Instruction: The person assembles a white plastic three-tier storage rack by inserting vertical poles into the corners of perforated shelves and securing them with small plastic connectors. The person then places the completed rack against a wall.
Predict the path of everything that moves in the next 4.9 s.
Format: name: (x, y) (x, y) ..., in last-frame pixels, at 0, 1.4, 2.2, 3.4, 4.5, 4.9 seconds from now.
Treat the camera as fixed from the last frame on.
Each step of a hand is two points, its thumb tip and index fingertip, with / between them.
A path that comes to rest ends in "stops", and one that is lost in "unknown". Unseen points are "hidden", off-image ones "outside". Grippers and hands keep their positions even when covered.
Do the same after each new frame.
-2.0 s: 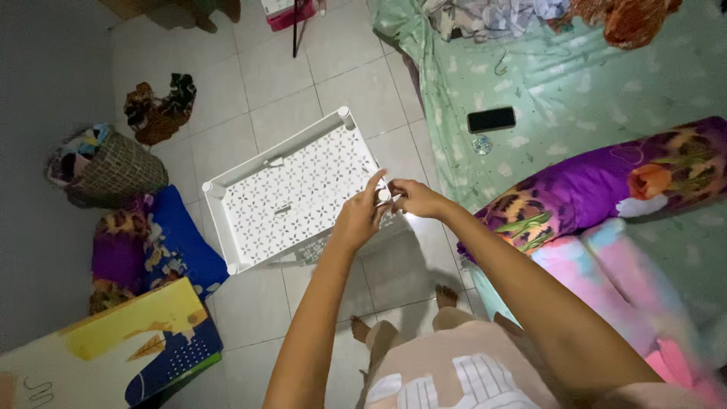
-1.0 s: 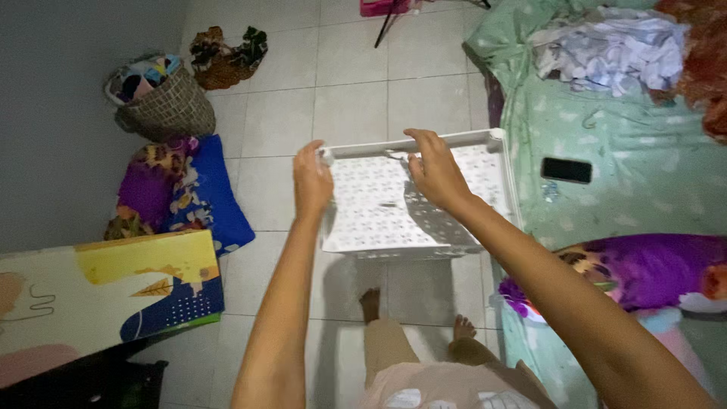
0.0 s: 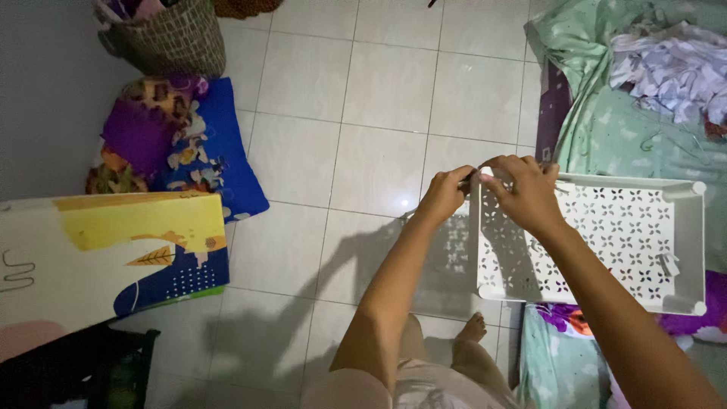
white plastic tiered storage rack: (588, 243) (589, 245) (570, 241) (542, 238) (534, 249) (529, 246)
small white plastic hook: (668, 265) (669, 261) hidden hidden (617, 263) (616, 256)
small white plastic hook: hidden (542, 236) hidden hidden (519, 241) (513, 240)
small white plastic hook: (563, 186) (555, 192) hidden hidden (533, 193) (528, 193)
left hand: (465, 185)/(477, 173) (458, 187)/(469, 180) (646, 175)/(653, 162) (653, 180)/(613, 181) (645, 167)/(614, 183) (646, 176)/(623, 178)
right hand: (479, 178)/(487, 168) (507, 114)/(500, 154) (724, 170)/(708, 166) (612, 204)/(607, 182) (626, 201)/(616, 189) (623, 200)/(616, 187)

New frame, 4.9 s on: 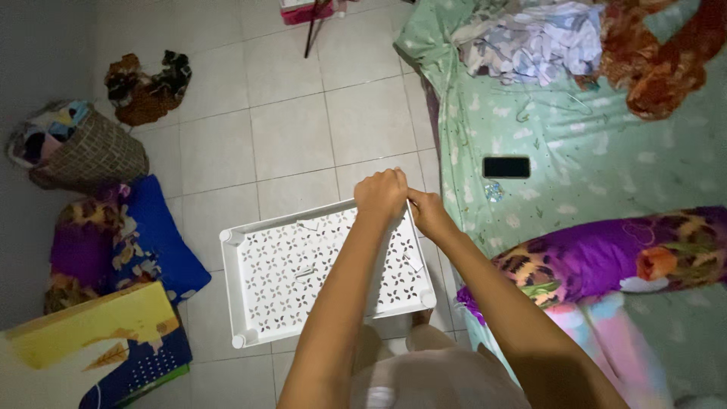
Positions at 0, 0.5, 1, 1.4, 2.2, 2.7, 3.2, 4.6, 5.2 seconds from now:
white plastic tiered storage rack: (324, 273) (333, 272) (332, 268) (333, 270) (336, 264) (336, 261) (339, 253) (323, 230) (305, 238)
small white plastic hook: (304, 273) (309, 275) (307, 269) (308, 271) (308, 270) (308, 269) (312, 260) (299, 231) (282, 237)
small white plastic hook: (309, 226) (312, 226) (308, 224) (308, 225) (307, 226) (305, 226) (311, 217) (302, 196) (285, 204)
left hand: (397, 182)/(393, 185) (394, 158)/(391, 178) (380, 176)/(382, 190) (380, 187)/(384, 195) (389, 194)/(364, 185) (242, 241)/(214, 221) (243, 250)/(254, 259) (231, 233)/(238, 236) (212, 239)/(222, 241)
right hand: (409, 202)/(400, 192) (433, 135)/(430, 170) (391, 123)/(393, 164) (398, 131)/(396, 167) (403, 199)/(407, 191) (403, 195)/(409, 186) (413, 212)/(420, 192) (395, 179)/(398, 166) (378, 190)/(380, 176)

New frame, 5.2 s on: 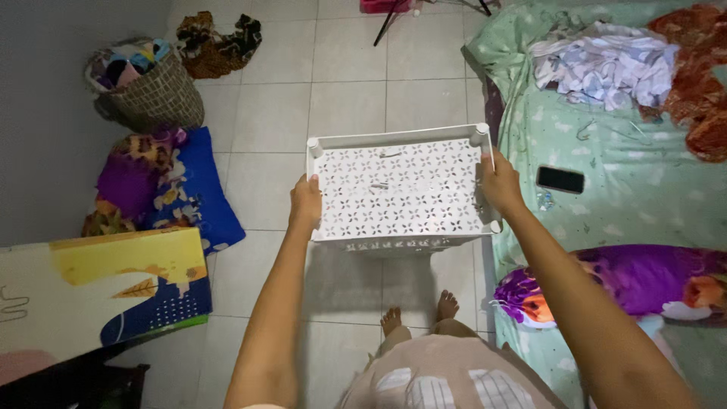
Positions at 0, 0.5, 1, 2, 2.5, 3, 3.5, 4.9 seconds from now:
white plastic tiered storage rack: (400, 191) (341, 206) (343, 203) (346, 210) stops
small white plastic hook: hidden hidden hidden (411, 203) (406, 196) (401, 189) hidden hidden
small white plastic hook: (379, 185) (318, 210) (319, 209) hidden hidden (321, 197) (319, 216) (319, 257)
small white plastic hook: (391, 155) (323, 177) (321, 176) (321, 176) (320, 189) (318, 201) (317, 213) (320, 247)
left hand: (314, 175)/(317, 181) (254, 207)/(258, 209) (256, 203)/(254, 204) (330, 194)/(308, 172) (339, 198)/(325, 172) (329, 208)/(329, 197) (324, 221)/(325, 211) (307, 244)/(315, 231)
right hand: (487, 155)/(486, 145) (413, 164)/(414, 150) (414, 166)/(416, 152) (346, 195)/(351, 163) (370, 178)/(376, 151) (409, 204)/(408, 190) (418, 208)/(417, 199) (319, 268)/(319, 254)

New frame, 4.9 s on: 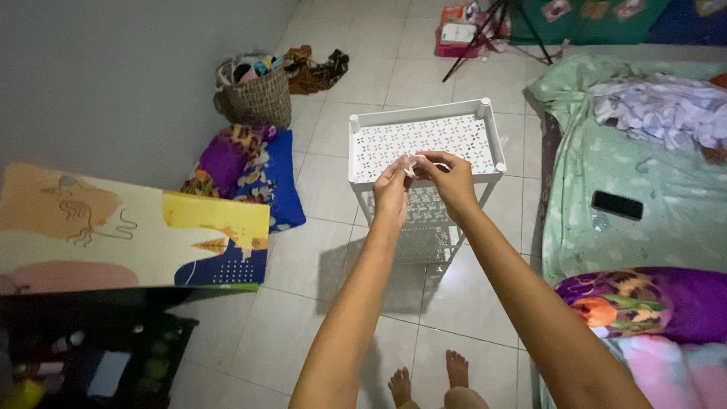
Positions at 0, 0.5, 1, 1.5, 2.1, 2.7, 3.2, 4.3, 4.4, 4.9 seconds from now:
small white plastic hook: hidden hidden (439, 201) (457, 201) (465, 188) (467, 179) (470, 172) (468, 169) (468, 170) (466, 176)
small white plastic hook: (413, 166) (421, 187) hidden hidden hidden hidden hidden hidden hidden (437, 180)
small white plastic hook: (409, 169) (416, 188) (414, 199) (422, 200) (430, 201) hidden hidden hidden hidden (440, 181)
left hand: (403, 160)/(408, 155) (412, 179)/(418, 174) (427, 196)/(429, 192) (456, 207)/(456, 201) (435, 203)/(436, 193) (437, 185)/(443, 172) (438, 179)/(445, 168) stops
right hand: (420, 160)/(418, 155) (433, 189)/(432, 186) (447, 205)/(449, 194) (462, 208)/(462, 196) (476, 187)/(473, 181) (473, 175)/(471, 173) (478, 167)/(476, 164) (474, 167)/(472, 164) (474, 168)/(474, 166) (471, 173)/(470, 165)

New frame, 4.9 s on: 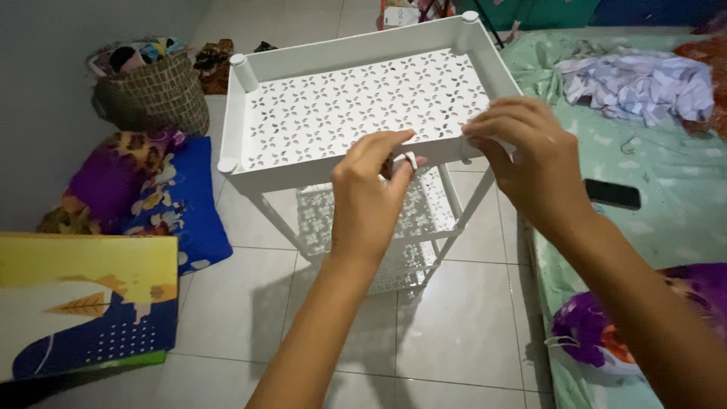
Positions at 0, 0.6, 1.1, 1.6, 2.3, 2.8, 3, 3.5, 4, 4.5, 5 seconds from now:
small white plastic hook: (407, 160) (409, 207) (420, 140) (400, 151) (398, 159) (387, 161) (388, 163) (382, 162) (378, 162) (391, 171) (391, 171)
small white plastic hook: (411, 162) (382, 198) (348, 220) (352, 204) (348, 178) (330, 173) (331, 177) (322, 178) (317, 182) (318, 189) (318, 189)
left hand: (409, 161)/(408, 133) (389, 196)/(380, 189) (347, 198)/(339, 187) (337, 196)/(332, 185) (335, 176)/(330, 159) (311, 159)/(313, 143) (321, 160)/(321, 149) (310, 162)/(314, 150) (315, 173)/(313, 161) (216, 168)/(217, 154) (254, 219)/(252, 196)
right hand: (473, 138)/(470, 122) (413, 223)/(404, 199) (421, 139)/(416, 129) (402, 142)/(393, 133) (397, 158)/(384, 148) (386, 166)/(374, 153) (386, 168)/(375, 153) (383, 166)/(372, 153) (382, 166)/(368, 153) (540, 96)/(541, 85) (543, 142)/(523, 121)

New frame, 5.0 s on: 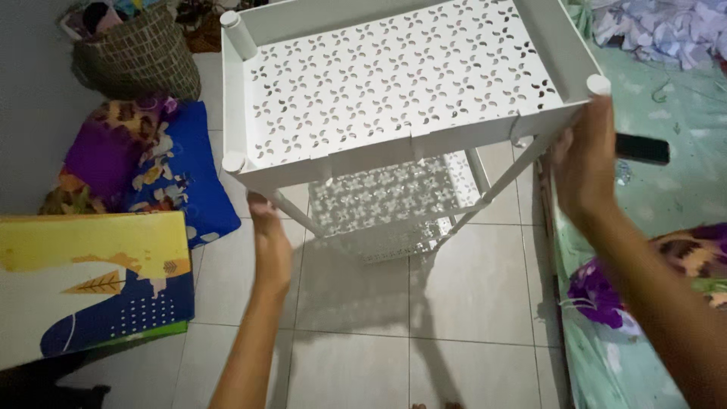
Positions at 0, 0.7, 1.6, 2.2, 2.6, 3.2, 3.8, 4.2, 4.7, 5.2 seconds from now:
white plastic tiered storage rack: (392, 136) (386, 141) (403, 182) (401, 145) (408, 90) outside hidden hidden outside outside
small white plastic hook: (515, 127) (523, 127) outside outside outside hidden hidden hidden hidden hidden
small white plastic hook: (412, 149) (406, 148) outside outside outside hidden hidden hidden hidden hidden
small white plastic hook: (327, 170) (302, 174) outside outside outside hidden hidden hidden hidden hidden
left hand: (258, 205)/(253, 175) (338, 245)/(320, 239) (316, 233)/(323, 245) (300, 214)/(308, 223) (272, 175)/(281, 177) (101, 15)/(182, 100) outside outside outside outside
right hand: (604, 108)/(573, 77) (484, 204)/(479, 200) (492, 188)/(486, 201) (512, 153)/(504, 168) (542, 107)/(530, 126) outside outside outside outside outside

